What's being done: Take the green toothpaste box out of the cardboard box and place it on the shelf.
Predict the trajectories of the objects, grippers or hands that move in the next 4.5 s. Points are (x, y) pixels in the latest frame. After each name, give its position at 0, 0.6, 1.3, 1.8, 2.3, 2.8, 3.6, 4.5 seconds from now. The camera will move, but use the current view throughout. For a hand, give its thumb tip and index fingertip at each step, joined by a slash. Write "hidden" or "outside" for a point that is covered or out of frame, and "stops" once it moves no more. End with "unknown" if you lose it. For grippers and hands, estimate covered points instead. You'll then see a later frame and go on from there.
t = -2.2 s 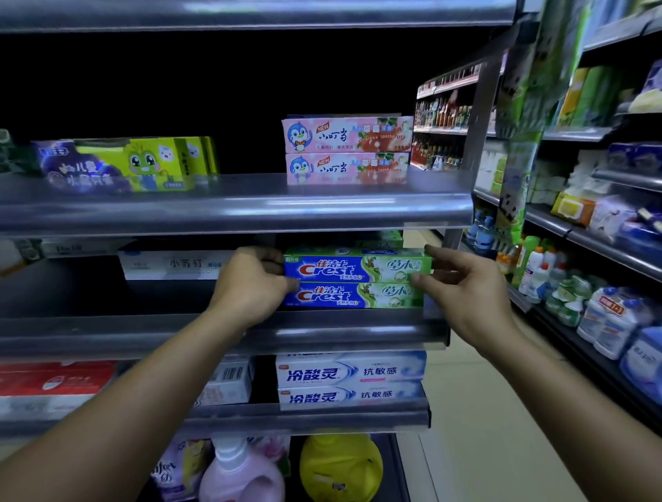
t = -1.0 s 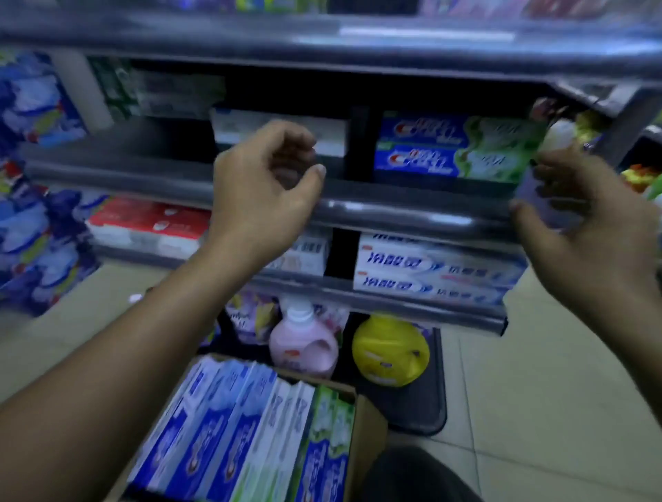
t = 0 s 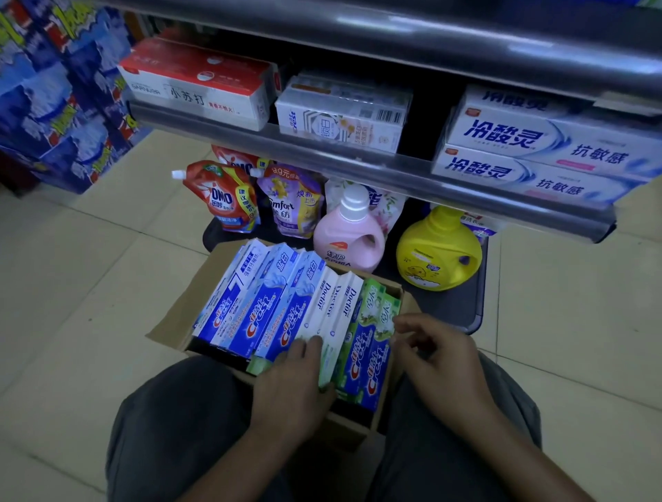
green Crest toothpaste box: (359, 340) (359, 340) (359, 340) (367, 325) (388, 346) (464, 301) (479, 247) outside
green Crest toothpaste box: (380, 350) (380, 350) (380, 350) (380, 350) (380, 350) (380, 354) (373, 316) (542, 115)
left hand: (336, 383)/(321, 343) (339, 379)/(369, 342) (340, 346)/(339, 324) (369, 365)/(347, 344) (370, 387)/(366, 350) (370, 398)/(361, 362) (350, 296)/(335, 274) outside
right hand: (393, 339)/(392, 325) (391, 347)/(392, 335) (414, 303)/(414, 292) (416, 308)/(416, 296) (411, 294)/(418, 299) (510, 289)/(526, 273) (543, 247)/(584, 221) outside

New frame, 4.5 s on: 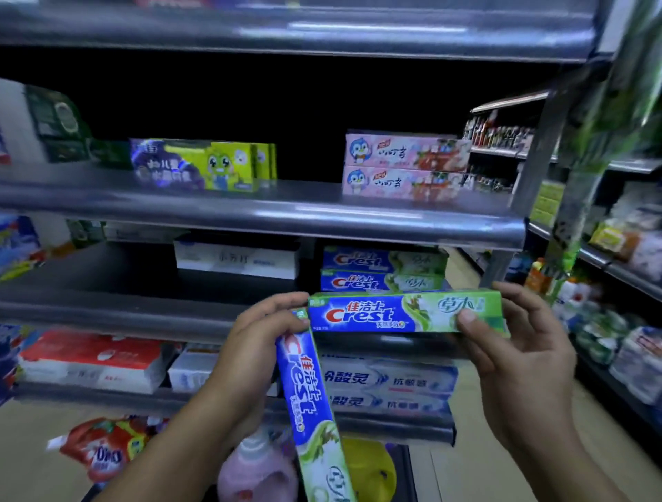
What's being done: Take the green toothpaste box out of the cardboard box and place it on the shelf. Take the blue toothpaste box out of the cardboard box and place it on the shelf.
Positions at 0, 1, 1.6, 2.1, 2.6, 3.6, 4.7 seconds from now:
green Crest toothpaste box: (405, 313) (382, 300) (382, 300) (381, 299) (379, 292) (374, 285) (374, 285)
green Crest toothpaste box: (313, 414) (338, 344) (380, 270) (383, 273) (381, 267) hidden (382, 267)
left hand: (307, 324)/(316, 300) (296, 276)/(297, 273) (313, 254)/(313, 244) (330, 285)/(314, 276) (329, 277)/(310, 257) outside outside
right hand: (465, 321)/(492, 293) (438, 326)/(443, 331) (436, 292)/(447, 272) (429, 295)/(444, 287) (431, 283)/(450, 286) outside outside/(321, 497)

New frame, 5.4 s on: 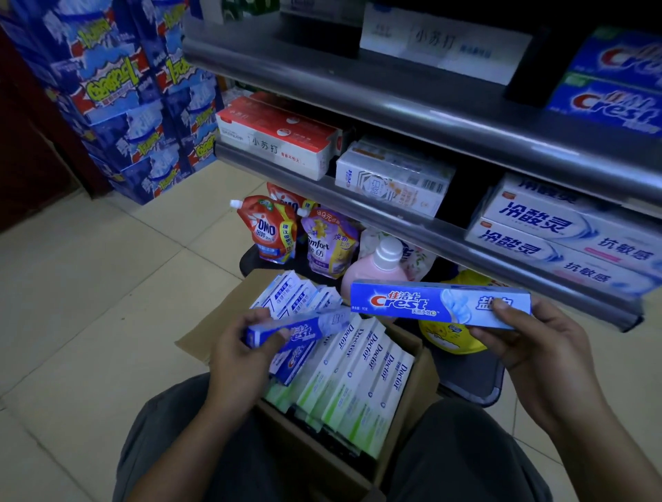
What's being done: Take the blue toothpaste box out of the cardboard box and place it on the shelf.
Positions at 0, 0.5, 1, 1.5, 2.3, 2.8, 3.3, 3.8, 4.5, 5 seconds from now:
light blue Crest toothpaste box: (441, 304) (526, 231) outside outside outside (659, 128) (655, 120) (547, 99) stops
light blue Crest toothpaste box: (300, 329) (379, 273) (548, 212) (570, 182) outside outside outside stops
dark blue and white Crest 7 toothpaste box: (298, 300) (298, 300) (298, 300) (298, 300) (298, 300) (298, 300) (298, 300) (298, 300) (298, 300) (272, 327)
left hand: (284, 332)/(270, 316) (375, 235)/(363, 169) (577, 150)/(572, 81) (593, 105)/(584, 92) (652, 32)/(598, 34) (593, 74)/(568, 58) (584, 84)/(556, 72) (499, 72)/(492, 52) (277, 351)/(262, 330) (273, 368)/(266, 362)
right hand: (497, 310)/(490, 299) (621, 247)/(621, 229) outside outside outside outside outside outside (376, 333)/(379, 306) (363, 350)/(363, 324)

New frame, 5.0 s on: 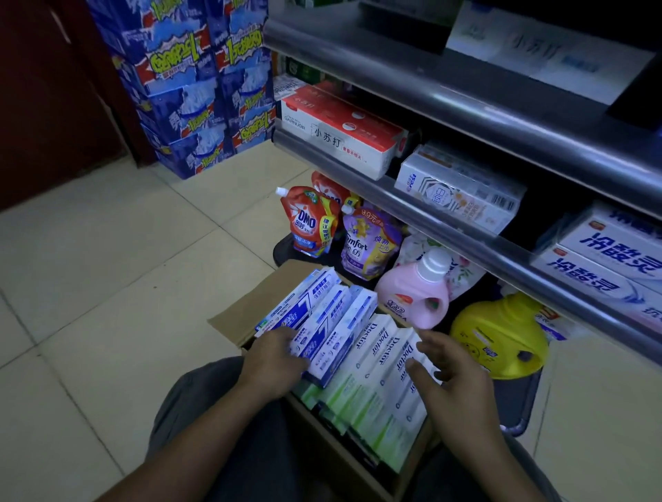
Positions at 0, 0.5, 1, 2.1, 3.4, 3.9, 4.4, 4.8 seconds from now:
dark blue and white Crest 7 toothpaste box: (319, 324) (399, 384) (467, 345) outside outside outside outside outside
dark blue and white Crest 7 toothpaste box: (342, 334) (342, 334) (355, 336) (537, 327) outside outside outside outside
left hand: (306, 363)/(301, 356) (361, 420)/(365, 386) (354, 384)/(338, 351) (560, 244)/(588, 188) outside outside outside outside
right hand: (407, 363)/(414, 336) (433, 358)/(435, 319) (528, 351)/(522, 331) outside outside outside outside outside

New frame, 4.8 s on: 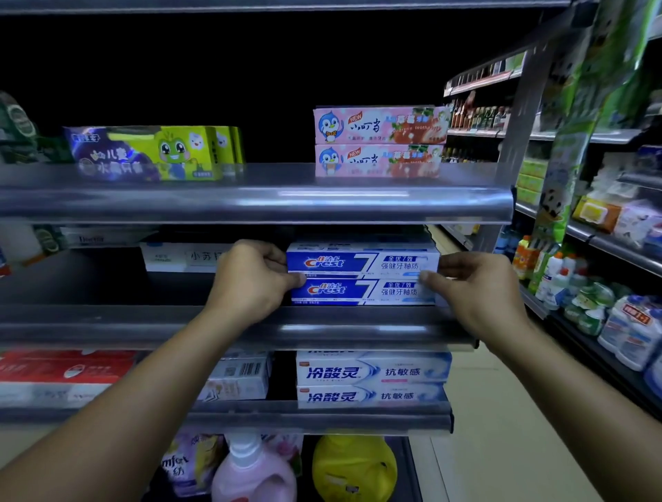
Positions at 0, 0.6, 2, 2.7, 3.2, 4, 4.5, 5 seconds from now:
dark blue and white Crest 7 toothpaste box: (362, 291) (344, 273) (344, 273) (344, 273) (344, 273) (344, 273) hidden hidden
dark blue and white Crest 7 toothpaste box: outside outside outside outside outside (328, 370) (375, 271) (365, 291)
light blue Crest toothpaste box: outside outside outside outside outside outside (265, 397) (313, 400)
left hand: (307, 278)/(287, 268) (267, 275)/(262, 261) outside outside outside (175, 441)/(212, 383) (281, 283)/(296, 282) (298, 282)/(293, 299)
right hand: (419, 271)/(430, 264) (425, 257)/(443, 261) outside outside outside (398, 369)/(417, 343) (441, 269)/(458, 253) (415, 291)/(426, 268)

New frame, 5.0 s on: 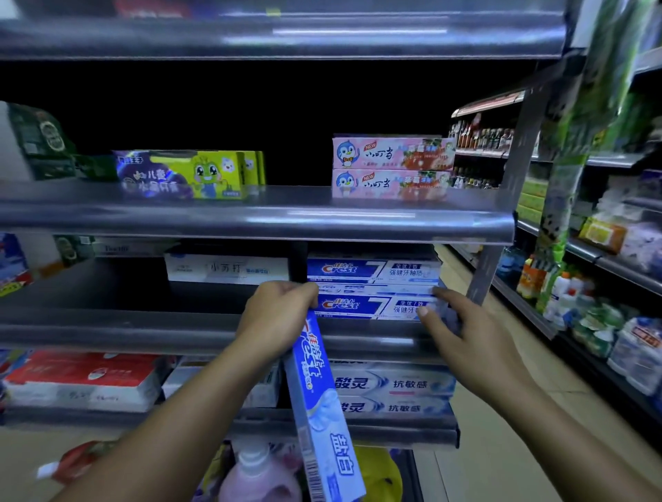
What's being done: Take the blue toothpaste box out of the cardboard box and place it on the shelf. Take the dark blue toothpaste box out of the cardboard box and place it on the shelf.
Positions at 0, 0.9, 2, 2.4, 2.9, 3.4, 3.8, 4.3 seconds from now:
dark blue and white Crest 7 toothpaste box: (374, 304) (358, 307) (320, 330) (304, 341) (304, 341) hidden hidden hidden
light blue Crest toothpaste box: (323, 409) (371, 283) (320, 306) (299, 316) (299, 316) hidden hidden hidden
left hand: (314, 294)/(308, 310) (301, 275)/(297, 265) unknown
right hand: (423, 306)/(433, 284) (435, 311)/(453, 286) unknown

